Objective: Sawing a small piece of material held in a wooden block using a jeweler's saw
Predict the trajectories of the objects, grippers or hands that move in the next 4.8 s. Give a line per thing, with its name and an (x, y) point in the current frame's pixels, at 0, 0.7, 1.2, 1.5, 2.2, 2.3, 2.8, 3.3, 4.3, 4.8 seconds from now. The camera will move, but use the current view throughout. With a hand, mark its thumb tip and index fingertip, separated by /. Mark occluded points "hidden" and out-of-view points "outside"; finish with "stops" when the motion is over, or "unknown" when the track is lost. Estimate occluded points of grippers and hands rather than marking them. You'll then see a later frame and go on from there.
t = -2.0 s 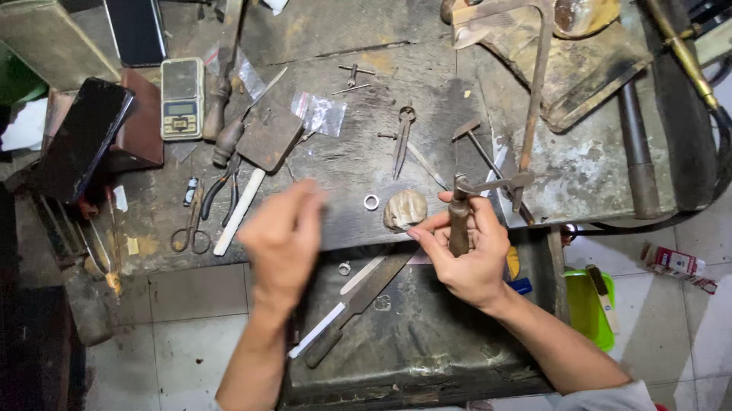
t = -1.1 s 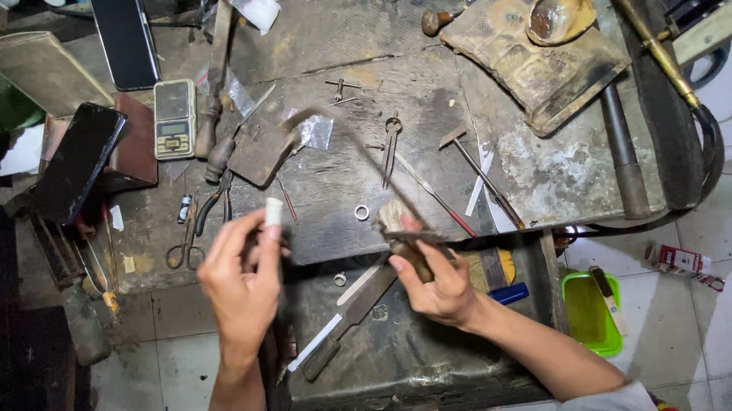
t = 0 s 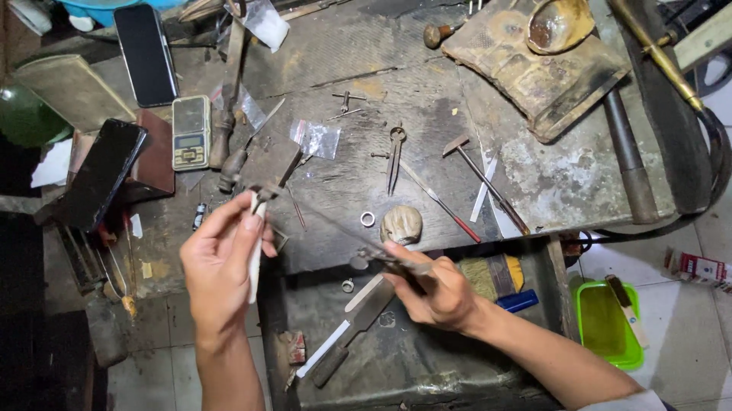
jeweler's saw with wooden handle: (349, 234) (479, 177) (478, 244) (446, 233) (437, 219) (437, 220) (433, 221) (437, 234) (452, 273) (444, 261)
small silver ring: (367, 219) (367, 219) (398, 223) stops
left hand: (256, 218)/(255, 200) (369, 235)/(365, 204) (395, 227)/(399, 214) (397, 228)/(401, 219) (393, 227)/(393, 223) (394, 228)/(394, 223) stops
right hand: (389, 273)/(390, 255) (438, 267)/(474, 227) (434, 324)/(471, 273) (425, 309)/(449, 270) (422, 289)/(426, 266) (420, 289)/(423, 266) (420, 292)/(420, 271) (428, 307)/(431, 285) (446, 344)/(446, 322) (437, 332)/(440, 308)

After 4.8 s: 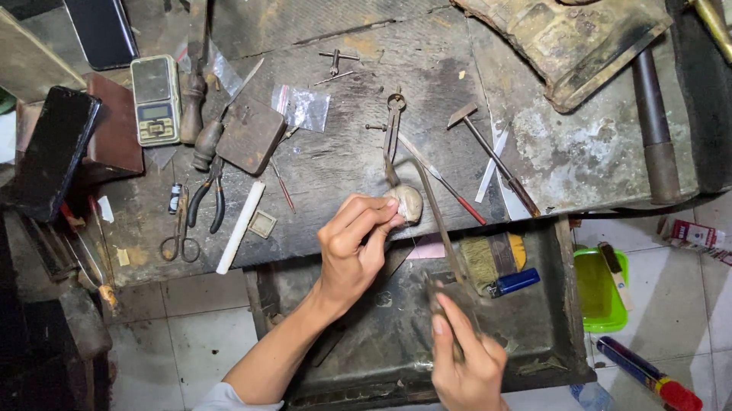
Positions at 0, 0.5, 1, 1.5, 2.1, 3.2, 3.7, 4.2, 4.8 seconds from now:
jeweler's saw with wooden handle: (447, 247) (442, 222) (444, 237) (454, 244) (443, 223) (441, 217) (448, 238) stops
right hand: (439, 321)/(442, 297) (432, 302)/(437, 276) (439, 317)/(440, 290) (454, 327)/(454, 300) (438, 308)/(440, 279) (429, 299)/(433, 270) (443, 322)/(446, 296) (442, 323)/(444, 295) (434, 316)/(439, 286)

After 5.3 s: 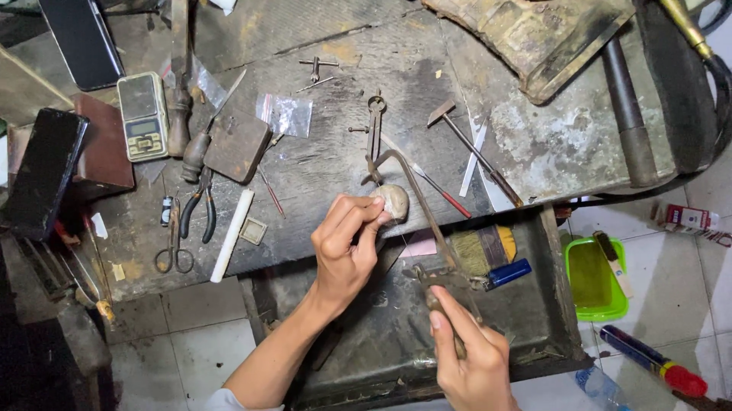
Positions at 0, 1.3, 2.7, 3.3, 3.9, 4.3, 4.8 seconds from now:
jeweler's saw with wooden handle: (437, 234) (430, 209) (431, 223) (436, 238) (430, 223) (430, 227) (484, 216)
left hand: (384, 212)/(382, 213) (384, 211)/(381, 214) (384, 212)/(383, 213) (385, 212)/(383, 213) (385, 212)/(384, 215) (384, 211)/(381, 214) (379, 213)/(374, 198)
right hand: (438, 319)/(438, 290) (421, 292)/(423, 261) (426, 304)/(429, 273) (436, 322)/(438, 293) (421, 305)/(423, 273) (422, 306)/(425, 277) (450, 301)/(458, 269)

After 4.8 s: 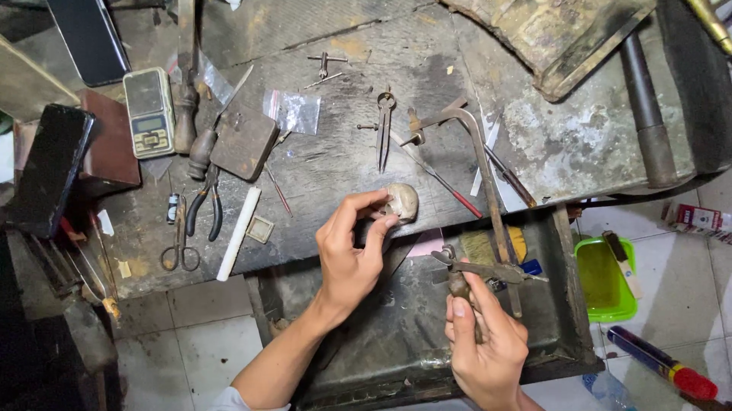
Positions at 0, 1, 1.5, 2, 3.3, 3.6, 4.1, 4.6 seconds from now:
jeweler's saw with wooden handle: (495, 217) (440, 215) (433, 210) (436, 221) (442, 234) (432, 206) (438, 229) (450, 243)
left hand: (388, 213)/(383, 198) (388, 210)/(390, 200) (391, 207)/(389, 208) stops
right hand: (459, 303)/(469, 270) (432, 305)/(443, 272) (429, 290)/(431, 264) (430, 306)/(433, 279) (440, 318)/(442, 288) (426, 284)/(426, 253) (432, 313)/(435, 283) (444, 327)/(446, 298)

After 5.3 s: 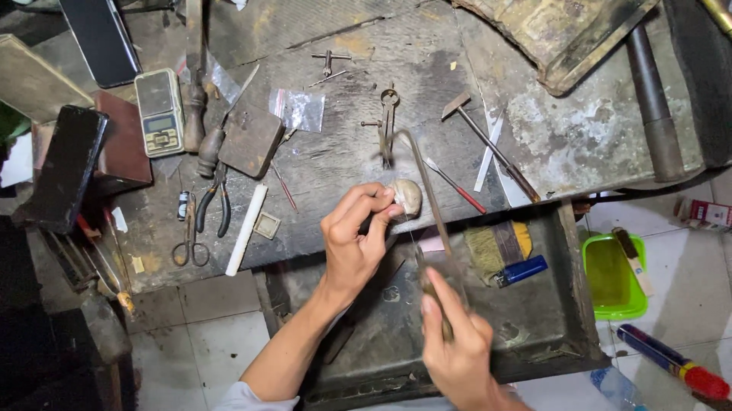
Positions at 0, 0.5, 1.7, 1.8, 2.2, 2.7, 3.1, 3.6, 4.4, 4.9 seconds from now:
jeweler's saw with wooden handle: (439, 223) (444, 228) (436, 199) (436, 199) (438, 223) (446, 235) (449, 240) (441, 219) (439, 222) (500, 205)
right hand: (427, 304)/(431, 274) (434, 310)/(440, 283) (429, 281)/(432, 253) (430, 279)/(432, 252) (428, 303)/(431, 275) (442, 321)/(446, 292) (445, 322)/(448, 294) (434, 297)/(437, 271) (421, 301)/(428, 274) (460, 283)/(478, 248)

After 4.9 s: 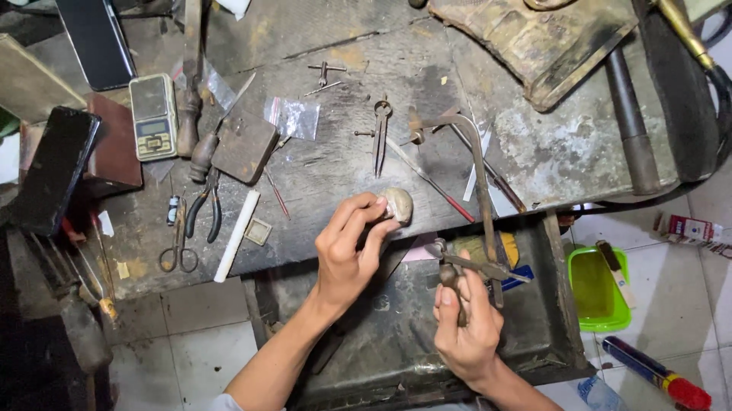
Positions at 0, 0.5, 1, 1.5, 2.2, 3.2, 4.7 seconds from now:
jeweler's saw with wooden handle: (487, 215) (494, 219) (488, 220) (488, 219) (514, 216) (411, 248) (422, 233)
white wax candle stick: (236, 236) (236, 236) (236, 236) (236, 236) (241, 231) (361, 269) (232, 226)
small silver ring: (389, 210) (385, 207) (378, 210) (339, 217) stops
left hand: (390, 218)/(382, 210) (383, 213)/(379, 201) (375, 218)/(355, 186) (341, 225)/(346, 206) (239, 233)/(239, 216) (359, 276)/(367, 254) (260, 220)/(248, 212)
right hand: (449, 291)/(466, 257) (451, 288)/(460, 263) (450, 285)/(457, 264) (450, 288)/(456, 265) (447, 290)/(469, 265) (413, 314)/(417, 292) (415, 308)/(422, 283)

